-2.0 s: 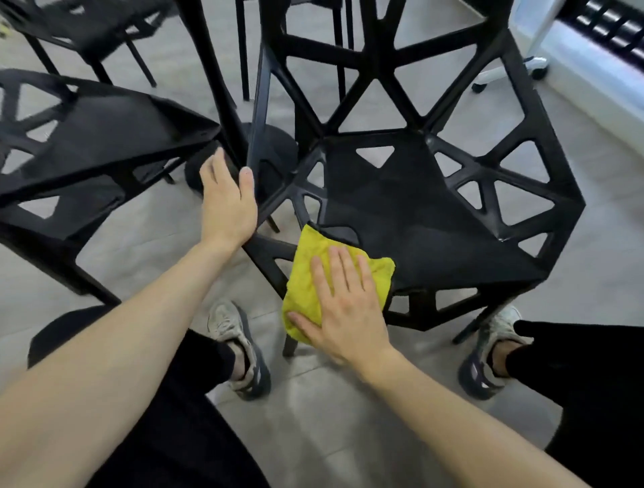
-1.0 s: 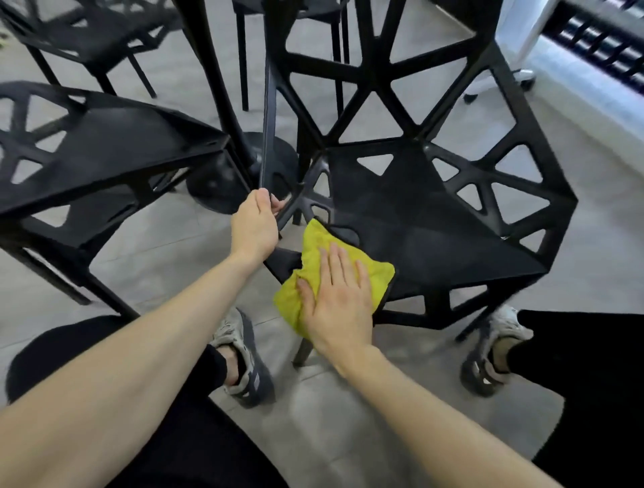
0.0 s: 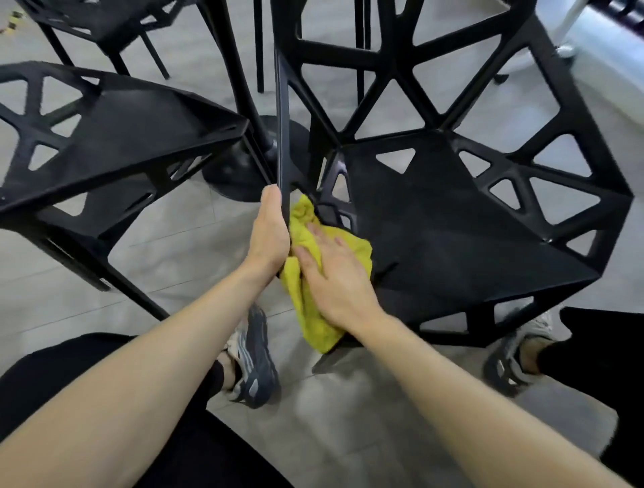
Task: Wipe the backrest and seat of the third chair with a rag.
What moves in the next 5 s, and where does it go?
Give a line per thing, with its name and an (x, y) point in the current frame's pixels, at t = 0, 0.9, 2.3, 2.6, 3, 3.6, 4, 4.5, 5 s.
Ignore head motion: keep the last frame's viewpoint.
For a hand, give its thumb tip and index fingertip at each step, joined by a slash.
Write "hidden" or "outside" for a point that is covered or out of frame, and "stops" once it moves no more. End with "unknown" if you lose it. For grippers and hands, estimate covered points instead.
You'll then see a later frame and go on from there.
yellow rag: (322, 272) (300, 262) (305, 57) (271, 97) (287, 162) (281, 138) (281, 124) (273, 215) (297, 237)
black lattice chair: (418, 201) (415, 202) (418, 183) (404, 175) (406, 174) (406, 183) stops
left hand: (275, 186)/(299, 213) (273, 178)/(276, 204) (277, 179)/(292, 176) (274, 182)/(289, 185) (276, 182)/(286, 188) (273, 205)/(276, 181) (264, 202)/(277, 185) (256, 162)/(273, 161) (273, 181)/(282, 155)
right hand: (299, 247)/(308, 224) (269, 268)/(297, 230) (301, 45)/(313, 31) (276, 121)/(263, 75) (314, 195)/(276, 148) (310, 172)/(278, 130) (301, 153)/(276, 110) (299, 247)/(259, 220) (344, 246)/(298, 246)

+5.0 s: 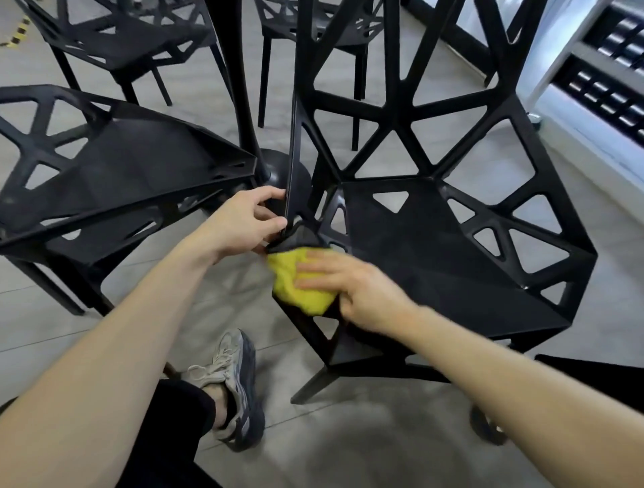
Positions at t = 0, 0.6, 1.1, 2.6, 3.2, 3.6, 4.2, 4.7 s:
yellow rag: (302, 277) (437, 208) (344, 229) (378, 318) (354, 345) (468, 292) (445, 213) (635, 93)
black lattice chair: (408, 234) (405, 230) (413, 223) (429, 242) (431, 246) (436, 221) (438, 145) (533, 14)
left hand: (282, 221)/(292, 197) (304, 191)/(282, 170) (299, 192)/(284, 163) (328, 369)/(312, 282) (340, 377)/(325, 289) (348, 339)/(339, 262) (328, 187)/(341, 160) (433, 32)/(419, 41)
right hand: (348, 289)/(303, 286) (443, 206)/(444, 188) (344, 246)/(339, 219) (378, 337)/(380, 303) (361, 370)/(358, 329) (465, 302)/(477, 275) (441, 231)/(452, 208) outside/(630, 95)

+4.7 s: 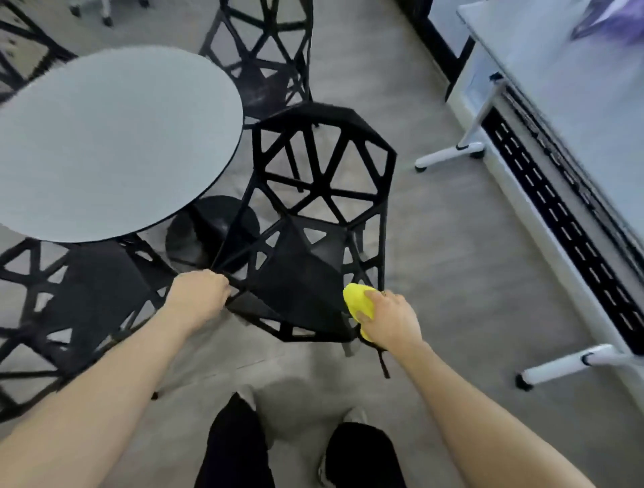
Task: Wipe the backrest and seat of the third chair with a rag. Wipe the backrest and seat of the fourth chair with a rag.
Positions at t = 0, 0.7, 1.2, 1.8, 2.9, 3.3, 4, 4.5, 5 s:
yellow rag: (360, 305) (401, 163) (391, 112) (418, 155) (429, 201) (403, 176) (419, 183) (421, 76) outside
black lattice chair: (302, 252) (317, 255) (300, 259) (322, 297) (312, 265) (294, 242) (299, 244) (281, 242) (281, 242)
left hand: (223, 288)/(214, 297) (314, 207)/(311, 210) (381, 145)/(377, 155) (449, 243)/(444, 246) (397, 324)/(392, 313) (351, 287)/(355, 283) (348, 292)/(349, 293) (415, 96)/(394, 97) outside
right hand: (359, 312)/(368, 298) (410, 172)/(398, 158) (414, 116)/(394, 111) (428, 146)/(388, 145) (434, 187)/(414, 196) (402, 168)/(388, 173) (425, 178)/(389, 177) (426, 74)/(418, 70) (402, 2)/outside

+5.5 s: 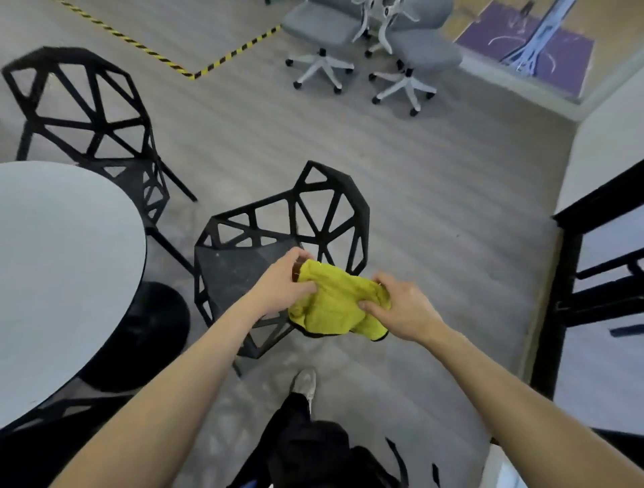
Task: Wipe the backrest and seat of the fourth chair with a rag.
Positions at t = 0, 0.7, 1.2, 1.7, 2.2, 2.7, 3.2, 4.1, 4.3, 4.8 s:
yellow rag: (337, 300) (360, 219) (347, 230) (352, 227) (336, 177) (321, 182) (314, 172) (262, 150) (295, 182) (324, 192)
left hand: (316, 289)/(313, 266) (373, 209)/(341, 212) (358, 222)/(334, 212) (363, 214)/(341, 215) (365, 186)/(338, 197) (350, 238)/(366, 259) (356, 235)/(366, 255) (362, 218)/(373, 234) stops
right hand: (360, 303)/(370, 292) (380, 200)/(373, 202) (345, 162)/(343, 169) (317, 160)/(314, 170) (330, 157)/(320, 162) (335, 183)/(318, 190) (325, 176)/(312, 185) (255, 160)/(253, 159) (296, 182)/(291, 195) (314, 181)/(332, 194)

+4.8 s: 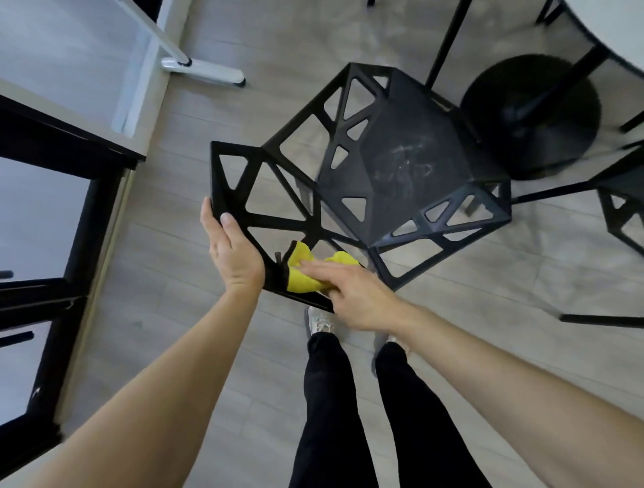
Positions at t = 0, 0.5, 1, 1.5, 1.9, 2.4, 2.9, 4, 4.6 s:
yellow rag: (314, 270) (372, 289) (420, 329) (388, 254) (300, 249) (307, 236) (277, 199) (288, 203) (241, 187)
right hand: (341, 292)/(298, 268) (395, 313)/(357, 290) (426, 321)/(401, 296) (395, 241)/(380, 226) (320, 270)/(284, 249) (301, 233)/(300, 235) (275, 200)/(268, 197) (280, 201)/(273, 193) (239, 200)/(223, 186)

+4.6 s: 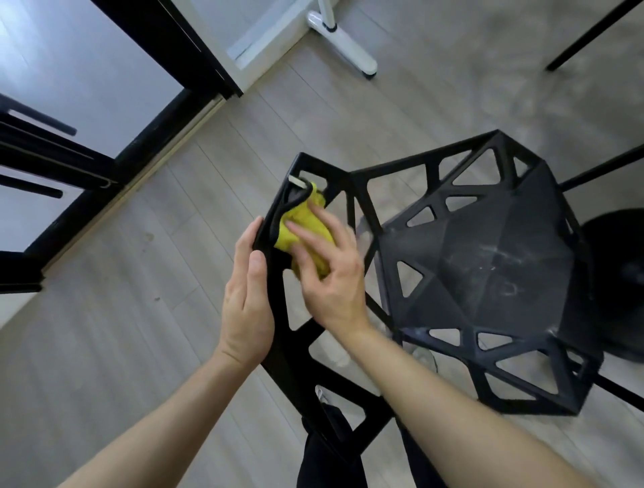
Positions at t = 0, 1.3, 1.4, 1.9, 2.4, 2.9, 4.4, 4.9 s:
yellow rag: (304, 225) (368, 281) (362, 264) (357, 249) (368, 282) (350, 357) (310, 191) (440, 355)
left hand: (257, 253)/(264, 222) (258, 254)/(260, 222) (258, 254)/(262, 222) (257, 249)/(260, 219) (257, 249)/(259, 217) (260, 246)/(262, 214) (261, 248)/(263, 216) (282, 248)/(261, 211)
right hand: (292, 238)/(285, 213) (363, 287)/(357, 268) (364, 258)/(359, 245) (358, 246)/(355, 234) (367, 282)/(360, 270) (349, 376)/(333, 361) (312, 210)/(296, 185) (445, 352)/(433, 327)

